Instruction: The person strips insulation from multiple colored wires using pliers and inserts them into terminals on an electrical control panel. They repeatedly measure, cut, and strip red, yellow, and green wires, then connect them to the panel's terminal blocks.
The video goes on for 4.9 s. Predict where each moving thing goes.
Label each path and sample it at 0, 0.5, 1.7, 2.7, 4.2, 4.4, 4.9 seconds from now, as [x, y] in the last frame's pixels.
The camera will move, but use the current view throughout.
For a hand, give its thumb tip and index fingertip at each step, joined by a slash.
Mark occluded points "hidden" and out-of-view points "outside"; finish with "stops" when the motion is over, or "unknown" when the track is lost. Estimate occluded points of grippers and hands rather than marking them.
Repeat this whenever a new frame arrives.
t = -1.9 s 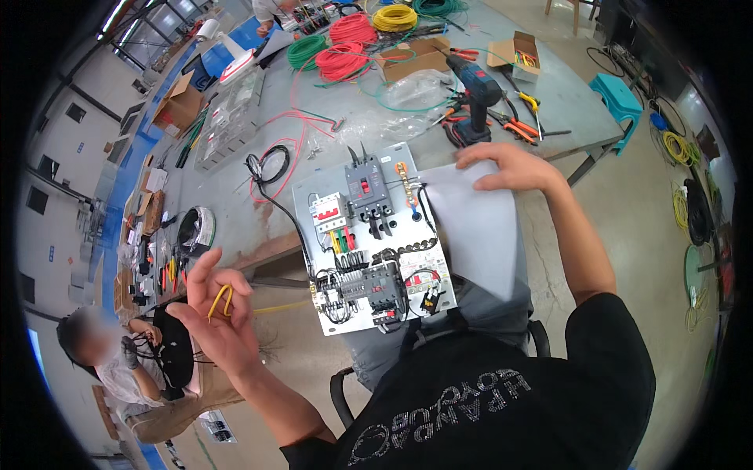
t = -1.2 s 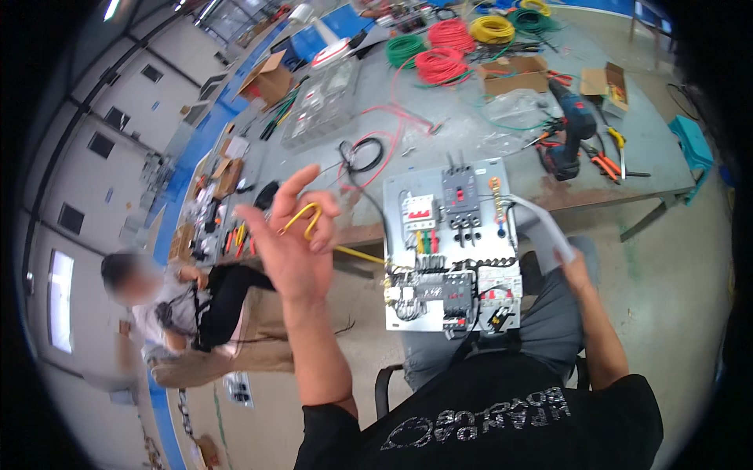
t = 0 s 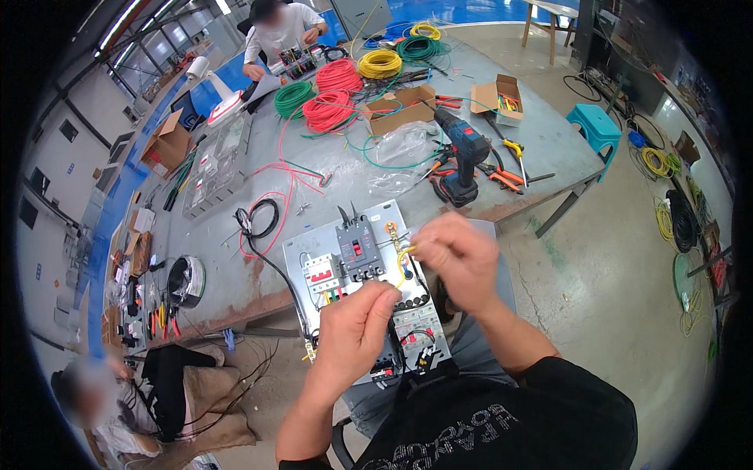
yellow wire with ring terminal: [382, 296] [362, 290] [357, 291] [346, 311] [395, 169] [397, 178] [399, 175]
long red wire: [280, 206] [280, 206] [280, 206] [280, 206] [271, 200] [265, 196] [260, 196]
left hand: [394, 295]/[394, 298] [357, 301]/[358, 293] [362, 297]/[362, 291] [346, 315]/[343, 313] [276, 235]/[275, 234] stops
right hand: [420, 244]/[420, 241] [400, 231]/[391, 234] [378, 267]/[378, 270] [394, 284]/[388, 288] [457, 235]/[454, 243] stops

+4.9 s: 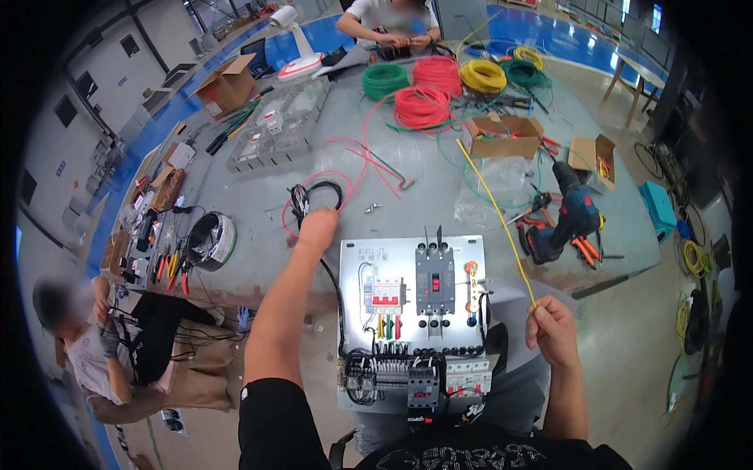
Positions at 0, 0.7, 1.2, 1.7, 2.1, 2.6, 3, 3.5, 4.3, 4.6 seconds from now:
yellow wire with ring terminal: [502, 217] [547, 215] [555, 229] [544, 224] [517, 219] [238, 258] [235, 205] [287, 179] [527, 103] [563, 64]
long red wire: [324, 176] [270, 146] [269, 185] [276, 227] [277, 277] [281, 286] [232, 227] [138, 170] [432, 236] [447, 246]
left hand: [327, 224]/[328, 220] [278, 167]/[279, 169] [243, 174]/[249, 168] [247, 227]/[250, 228] [253, 276]/[255, 272] [229, 241]/[235, 252] [151, 167]/[156, 164] unknown
right hand: [540, 307]/[533, 313] [546, 309]/[541, 312] [564, 315]/[557, 324] [554, 312]/[546, 319] [525, 317]/[519, 321] [327, 293]/[332, 290] [330, 275]/[331, 279] [366, 270]/[352, 275] [502, 104]/[481, 108] [526, 62]/[513, 66]

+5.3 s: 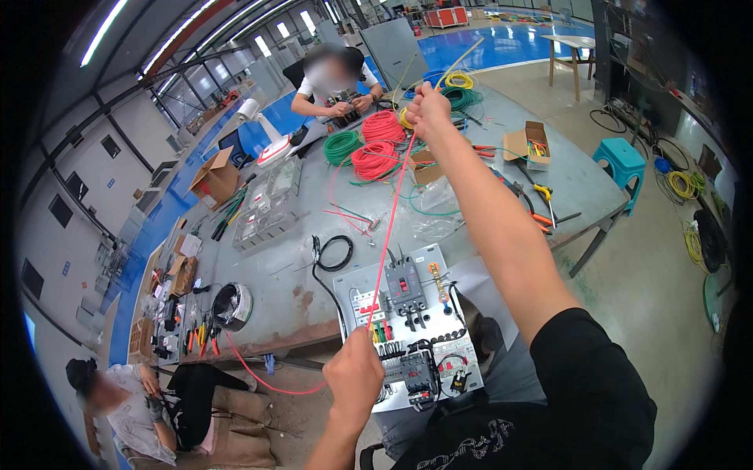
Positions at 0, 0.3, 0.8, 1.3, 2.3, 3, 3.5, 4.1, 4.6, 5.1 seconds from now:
yellow wire with ring terminal: [449, 68] [431, 73] [405, 51] [409, 51] [357, 187] [317, 233] [317, 241] [315, 244] [313, 258] [312, 239]
long red wire: [380, 270] [375, 255] [355, 244] [362, 247] [331, 277] [320, 285] [325, 289] [324, 295] [319, 307] [319, 303]
left hand: [368, 340]/[367, 341] [363, 330]/[362, 329] [335, 355]/[339, 355] [338, 364]/[343, 364] [328, 351]/[332, 347] [300, 208]/[317, 201] [306, 195]/[320, 191] [302, 194]/[317, 189] [300, 177]/[311, 176] [302, 183]/[319, 176]
right hand: [429, 81]/[418, 89] [399, 85]/[377, 90] [378, 108]/[366, 117] [388, 107]/[377, 118] [331, 254]/[328, 273] [324, 324]/[333, 339] [329, 337]/[338, 351] [328, 341]/[336, 354] [332, 324]/[319, 340] [324, 330]/[324, 343]

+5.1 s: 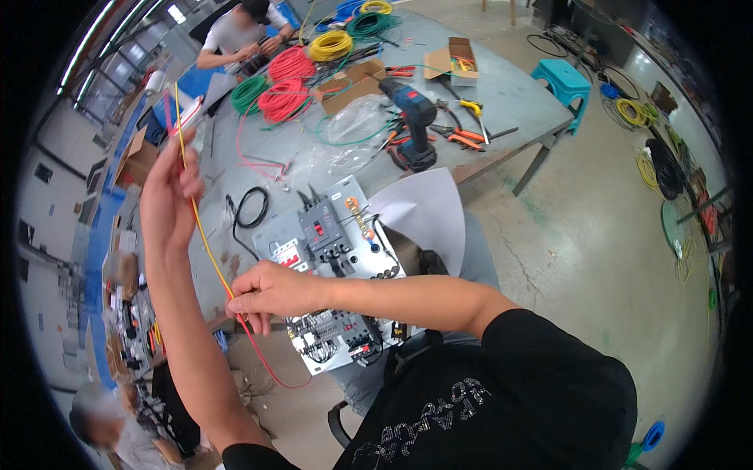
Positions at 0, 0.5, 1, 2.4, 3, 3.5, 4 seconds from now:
yellow wire with ring terminal: [194, 206] [225, 172] [210, 164] [251, 163] [280, 147] [284, 143] [284, 142]
long red wire: [218, 276] [233, 226] [223, 232] [264, 243] [287, 235] stops
dark cutting pliers: [448, 114] [448, 114] [440, 112] [374, 255] [338, 269] stops
left hand: [174, 147]/[193, 133] [221, 184]/[244, 186] [210, 172]/[231, 171] [243, 150]/[275, 149] [276, 139]/[306, 141] stops
right hand: [232, 305]/[239, 318] [286, 273]/[284, 274] [446, 116]/[458, 116] [388, 277]/[366, 271] [369, 282]/[332, 276] [369, 282]/[329, 279] [356, 289]/[333, 279]

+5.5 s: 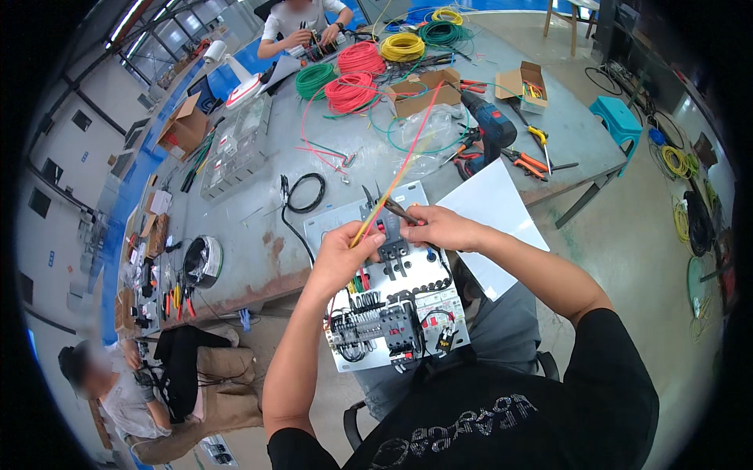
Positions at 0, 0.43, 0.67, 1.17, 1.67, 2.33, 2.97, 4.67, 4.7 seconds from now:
yellow wire with ring terminal: [382, 202] [404, 189] [406, 190] [214, 182] [248, 222] [271, 246] [259, 252] stops
long red wire: [353, 249] [358, 262] [355, 264] [184, 323] [156, 189] [244, 232] [240, 227] stops
short red wire piece: [415, 143] [421, 154] [420, 155] [419, 162] [417, 157] [423, 157] [431, 152] [446, 166] [444, 166]
dark cutting pliers: [404, 214] [414, 214] [413, 215] [443, 209] [439, 177] [432, 170] [429, 151] [438, 188] [435, 187]
long green wire: [400, 147] [400, 147] [400, 147] [400, 147] [400, 147] [400, 147] [400, 147] [402, 34] [404, 34]
left hand: [378, 228]/[378, 235] [381, 220]/[375, 230] [380, 221]/[371, 232] [207, 196]/[205, 210] [57, 137]/[55, 144] [252, 268]/[251, 256] [255, 238]/[245, 222] [366, 78]/[366, 80] [364, 78]/[363, 78]
right hand: [404, 233]/[409, 236] [408, 226]/[418, 232] [409, 227]/[418, 232] [436, 221]/[442, 222] [427, 188]/[430, 187] [419, 177]/[422, 176] [424, 168]/[421, 160] [442, 205]/[437, 192] [441, 203]/[436, 190]

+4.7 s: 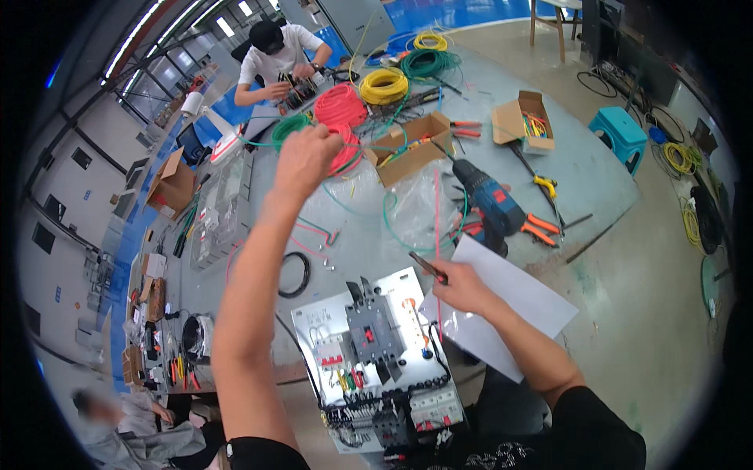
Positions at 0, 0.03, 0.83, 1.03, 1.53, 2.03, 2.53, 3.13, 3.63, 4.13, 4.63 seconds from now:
short red wire piece: [438, 253] [434, 254] [451, 324] [416, 311] [422, 358] [427, 396] [430, 426] [430, 426] [477, 389] [477, 406] [428, 326]
dark cutting pliers: [431, 269] [428, 269] [431, 235] [380, 237] [383, 210] [386, 192] [384, 196] [417, 228] [506, 315] [509, 302] [433, 235]
long green wire: [335, 141] [336, 145] [326, 247] [338, 251] [364, 267] [377, 263] [354, 341] [365, 344] [380, 347] [365, 349] [306, 352]
left hand: [332, 150]/[333, 151] [329, 150]/[329, 151] [319, 252]/[318, 248] [332, 259]/[331, 257] [352, 299]/[349, 299] [350, 313]/[350, 309] [339, 434]/[338, 433] [334, 428]/[341, 426] [348, 425]/[360, 422] [328, 421]/[343, 418] [229, 379]/[242, 374]
right hand: [437, 289]/[431, 272] [435, 287]/[429, 271] [410, 241]/[418, 243] [367, 216]/[365, 229] [387, 179]/[385, 186] [381, 160]/[381, 165] [380, 153]/[382, 163] [410, 256]/[432, 242] [494, 327]/[510, 325] [492, 316]/[495, 315] [416, 227]/[419, 232]

